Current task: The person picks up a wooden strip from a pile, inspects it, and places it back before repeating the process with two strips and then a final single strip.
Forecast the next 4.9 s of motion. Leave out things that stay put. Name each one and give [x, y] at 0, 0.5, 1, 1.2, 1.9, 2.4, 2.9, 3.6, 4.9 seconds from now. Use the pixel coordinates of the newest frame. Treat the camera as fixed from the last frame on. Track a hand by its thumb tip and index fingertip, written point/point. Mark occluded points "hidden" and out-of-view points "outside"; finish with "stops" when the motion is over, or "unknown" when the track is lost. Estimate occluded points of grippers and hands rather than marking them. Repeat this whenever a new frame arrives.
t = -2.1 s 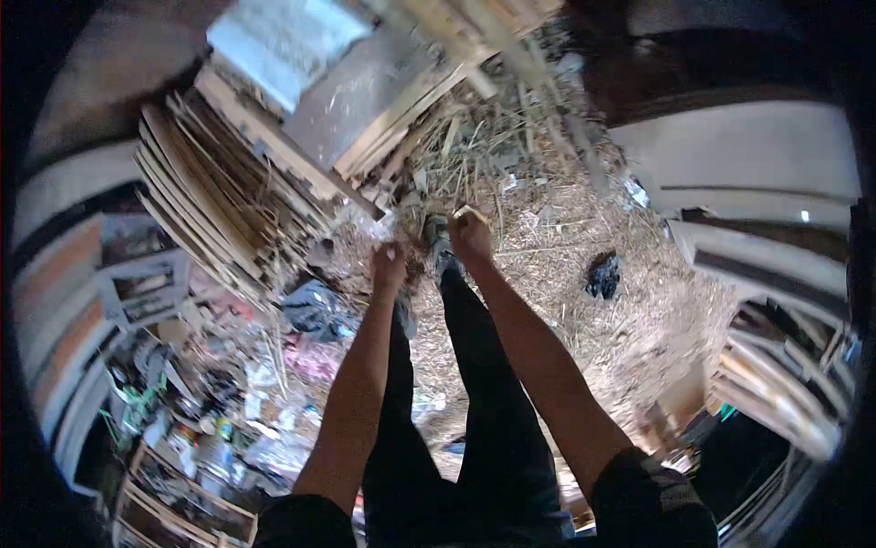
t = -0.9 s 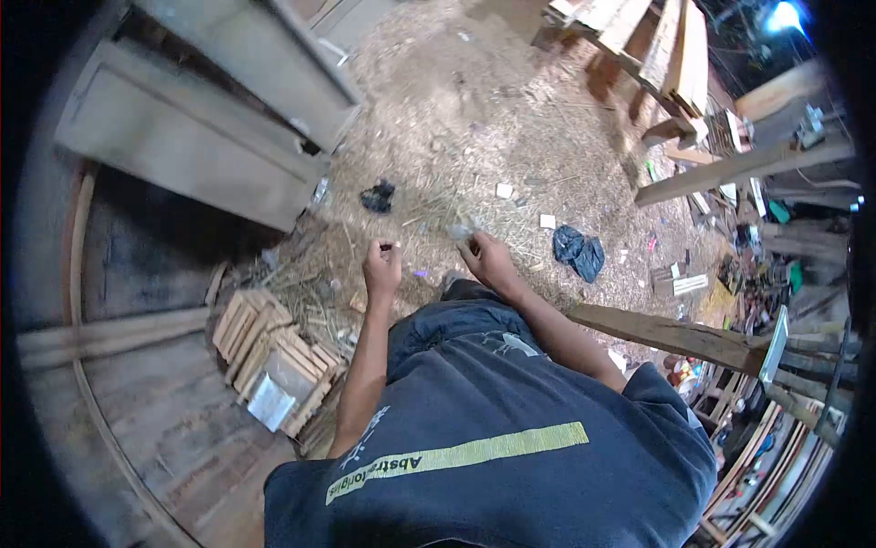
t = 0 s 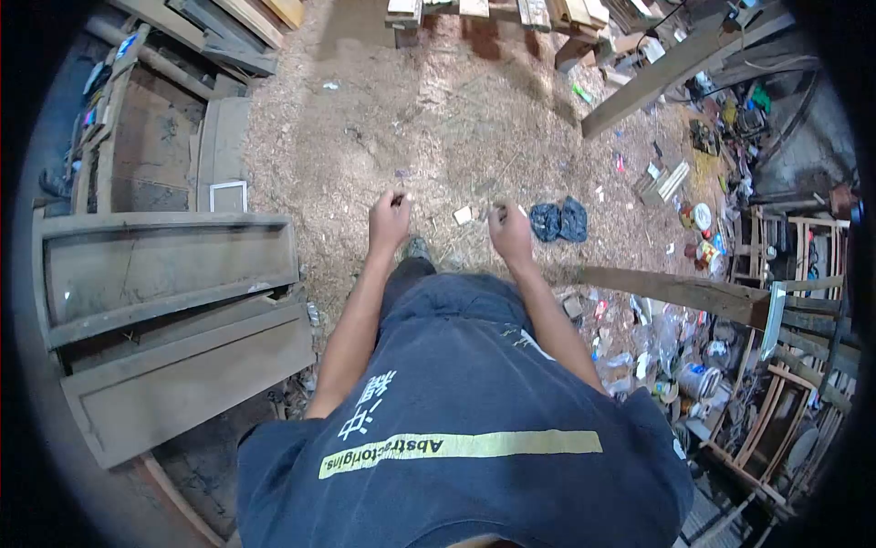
bunch of pale wooden strips: hidden hidden [464, 107] [464, 107] [469, 121] [467, 120] [454, 115] [475, 96] [531, 117]
left hand: [408, 199]/[405, 198] [420, 146]/[419, 145] [465, 78]/[463, 78] [467, 91]/[466, 90] [461, 129]/[461, 119] [454, 128]/[456, 124] [444, 122]/[442, 118] [453, 96]/[455, 92] [513, 111]/[523, 116]
right hand: [492, 212]/[496, 209] [489, 146]/[494, 144] [505, 88]/[508, 83] [498, 101]/[499, 95] [479, 127]/[477, 120] [478, 124]/[476, 118] [465, 114]/[463, 111] [482, 104]/[482, 101] [525, 127]/[538, 128]

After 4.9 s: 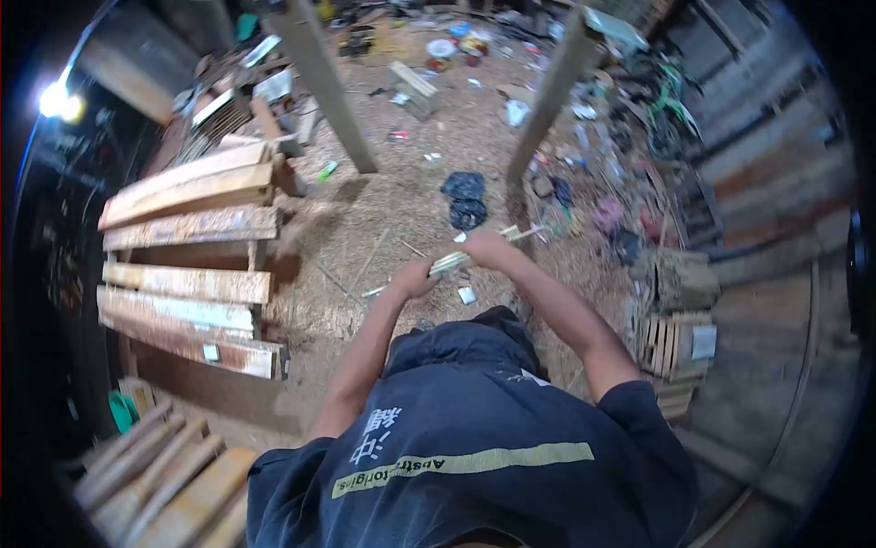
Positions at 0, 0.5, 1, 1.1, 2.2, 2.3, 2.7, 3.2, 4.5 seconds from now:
bunch of pale wooden strips: [449, 260] [615, 255] [674, 303] [679, 300] [728, 262] [730, 261] [731, 246] [704, 256] [751, 254]
left hand: [439, 276]/[438, 264] [602, 266]/[592, 271] [664, 303]/[654, 308] [667, 299]/[661, 303] [715, 261]/[712, 263] [716, 262]/[713, 264] [721, 246]/[719, 248] [693, 257]/[689, 256] [740, 245]/[739, 244]
right hand: [460, 267]/[457, 253] [633, 264]/[645, 258] [677, 295]/[672, 297] [682, 298]/[680, 299] [717, 267]/[715, 266] [718, 267]/[717, 266] [716, 253]/[715, 255] [700, 260]/[698, 263] [742, 265]/[741, 267]

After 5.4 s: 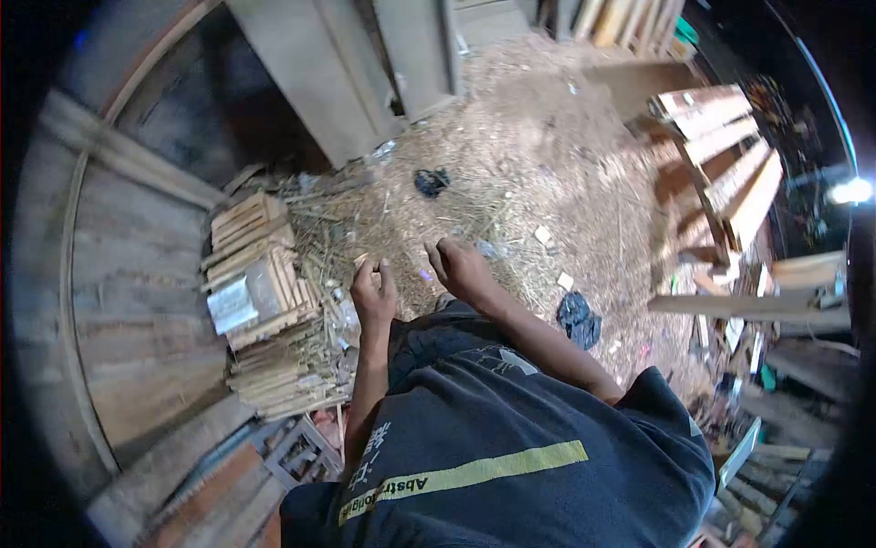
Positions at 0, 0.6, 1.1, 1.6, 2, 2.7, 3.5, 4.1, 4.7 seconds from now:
thin pale wooden strip: [619, 219] [619, 219] [619, 219] [619, 219] [619, 219] [619, 219] [638, 223] [636, 209] [634, 208]
left hand: [383, 264]/[380, 271] [515, 142]/[510, 141] [570, 120]/[569, 120] [658, 113]/[657, 114] [693, 126]/[693, 127] [666, 171]/[665, 172] [636, 193]/[639, 193] [627, 187]/[630, 186] [626, 186]/[630, 186]
right hand: [433, 254]/[444, 255] [542, 174]/[546, 185] [598, 153]/[598, 158] [684, 143]/[686, 144] [701, 151]/[700, 154] [673, 191]/[673, 193] [635, 213]/[636, 213] stops

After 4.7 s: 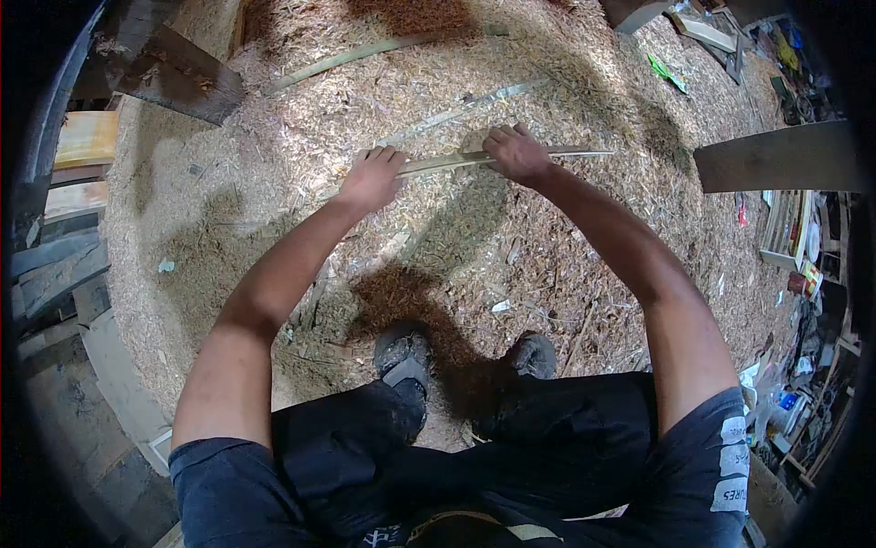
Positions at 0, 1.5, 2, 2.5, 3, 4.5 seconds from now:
long thin wooden strip: [445, 162] hidden hidden hidden hidden outside
thin pale wooden strip: [479, 159] hidden hidden hidden hidden outside

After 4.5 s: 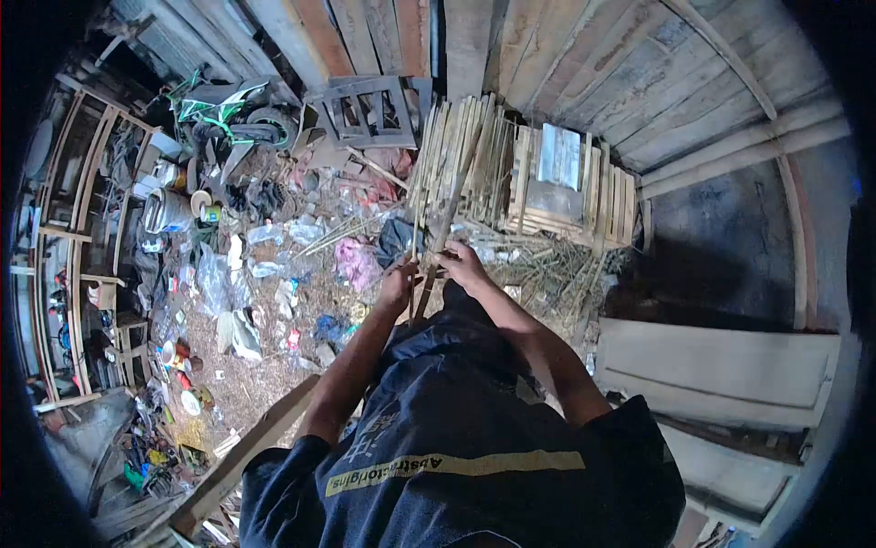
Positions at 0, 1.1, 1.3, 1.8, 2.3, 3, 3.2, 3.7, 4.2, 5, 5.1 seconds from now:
long thin wooden strip: [452, 212] [440, 141] [436, 131] hidden hidden hidden hidden hidden hidden hidden hidden
thin pale wooden strip: [415, 240] [429, 145] [425, 139] hidden hidden hidden hidden hidden hidden hidden hidden
left hand: [413, 264]/[417, 252] [431, 150]/[432, 150] [421, 156]/[420, 158] [374, 170]/[371, 173] [360, 277]/[359, 280] [460, 500]/[461, 499] [470, 516]/[469, 513] outside outside outside outside
right hand: [435, 257]/[435, 250] [443, 155]/[443, 150] [441, 150]/[442, 148] [419, 146]/[423, 147] [382, 237]/[382, 229] [429, 488]/[426, 481] [438, 516]/[433, 510] outside outside outside outside

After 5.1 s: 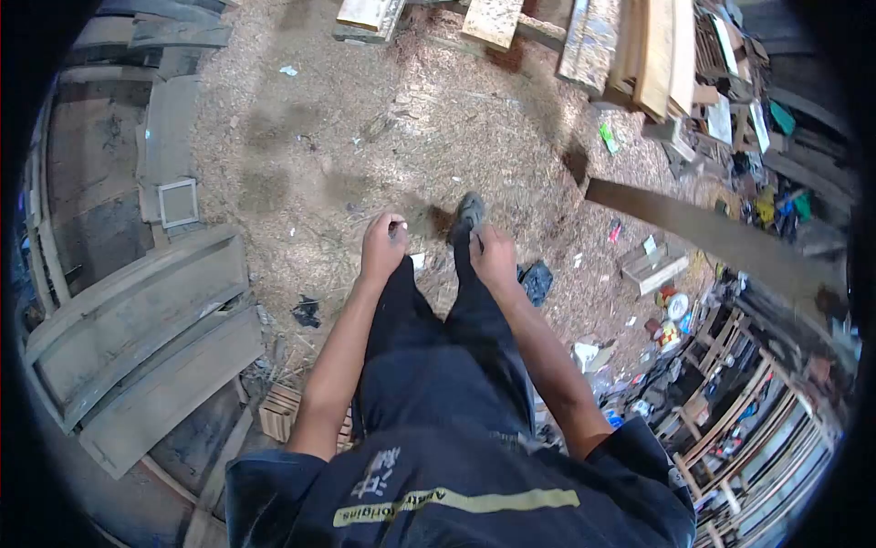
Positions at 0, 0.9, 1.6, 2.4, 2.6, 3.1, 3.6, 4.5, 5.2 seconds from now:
small bunch of wooden strips: hidden [431, 137] [447, 143] [445, 153] [446, 152] [457, 140] [467, 202] [457, 451] [400, 496]
left hand: [405, 226]/[401, 223] [420, 151]/[421, 141] [433, 147]/[431, 138] [424, 151]/[427, 146] [425, 153]/[427, 149] [441, 138]/[434, 133] [404, 191]/[403, 184] [466, 434]/[473, 422] [421, 490]/[426, 486]
right hand: [476, 238]/[478, 232] [443, 139]/[442, 131] [464, 145]/[464, 135] [459, 160]/[461, 153] [469, 156]/[468, 151] [482, 154]/[487, 147] [503, 224]/[516, 224] [442, 467]/[446, 468] [383, 502]/[381, 501]

